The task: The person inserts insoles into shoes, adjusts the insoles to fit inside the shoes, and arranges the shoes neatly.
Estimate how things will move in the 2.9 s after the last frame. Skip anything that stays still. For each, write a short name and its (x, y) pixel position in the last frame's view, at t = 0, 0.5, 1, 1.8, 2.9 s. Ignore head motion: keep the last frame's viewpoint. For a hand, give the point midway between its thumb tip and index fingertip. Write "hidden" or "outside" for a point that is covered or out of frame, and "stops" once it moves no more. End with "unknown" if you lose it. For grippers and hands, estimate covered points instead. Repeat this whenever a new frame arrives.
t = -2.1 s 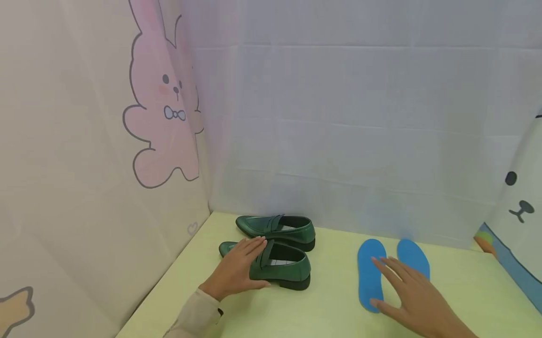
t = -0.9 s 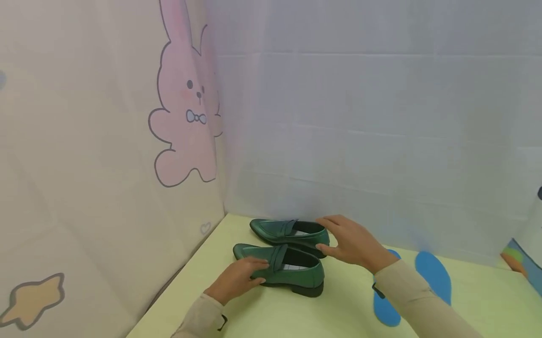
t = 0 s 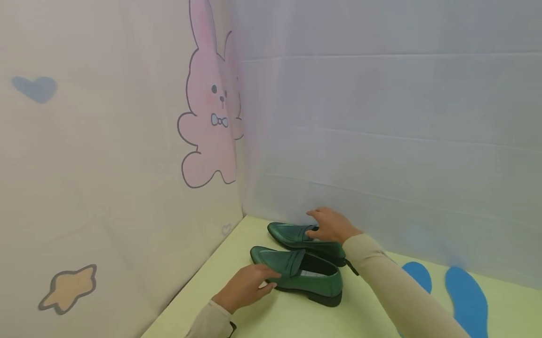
green leather loafer: (305, 239) (305, 239) (307, 237) (306, 237) (318, 229)
right hand: (306, 224) (310, 229) (312, 234) (312, 235) (323, 225)

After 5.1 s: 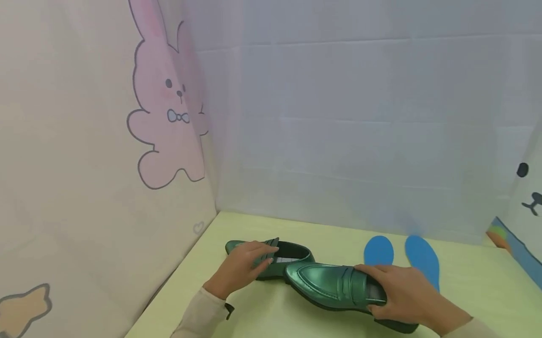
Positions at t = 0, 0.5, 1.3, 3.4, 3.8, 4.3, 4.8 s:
green leather loafer: (349, 291) (341, 314) (335, 320) (342, 322) stops
left hand: (274, 256) (302, 282) (312, 310) (314, 315) (315, 314) (336, 316) (348, 325)
right hand: (360, 288) (351, 314) (344, 322) unknown

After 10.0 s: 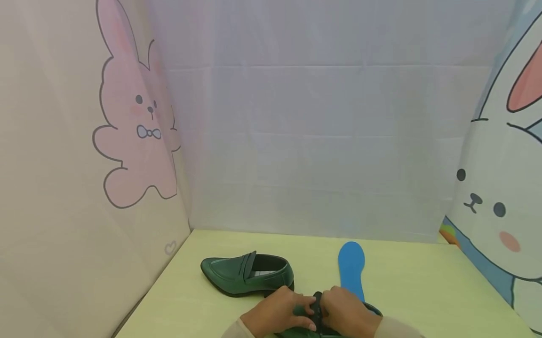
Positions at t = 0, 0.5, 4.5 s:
blue insole: hidden (325, 324) (343, 323)
right hand: (323, 322) (319, 323) (352, 316)

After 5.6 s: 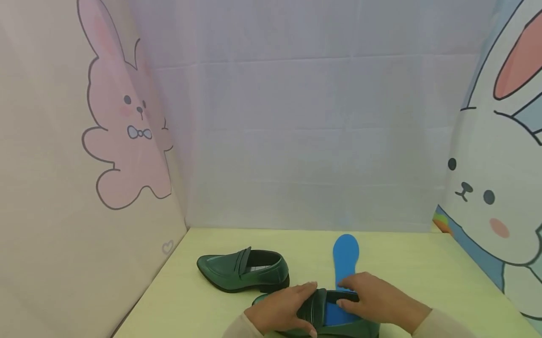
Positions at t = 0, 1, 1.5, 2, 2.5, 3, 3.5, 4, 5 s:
green leather loafer: (318, 315) (315, 315) (306, 316) (308, 315) (315, 312) (314, 268) (286, 246) (272, 234) (257, 231)
left hand: (319, 308) (319, 315) (293, 314) (264, 298) (247, 294) (238, 293) (237, 297) stops
right hand: (336, 299) (320, 313) (305, 314) (305, 318) (314, 312) (310, 267) (287, 244) (272, 233) (258, 229)

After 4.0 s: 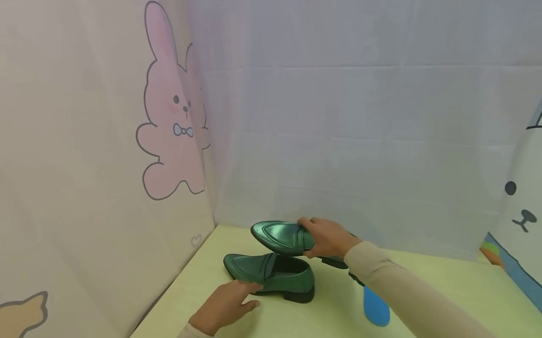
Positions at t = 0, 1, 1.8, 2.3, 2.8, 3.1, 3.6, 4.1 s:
green leather loafer: (301, 240) (285, 235) (274, 242) (275, 245) (277, 244) (282, 244) stops
left hand: (261, 298) (260, 299) (258, 302) (258, 305) (262, 303) (266, 298) (271, 297) (273, 284)
right hand: (300, 239) (285, 234) (276, 241) (276, 244) (281, 242) (293, 241) (310, 238) (323, 247)

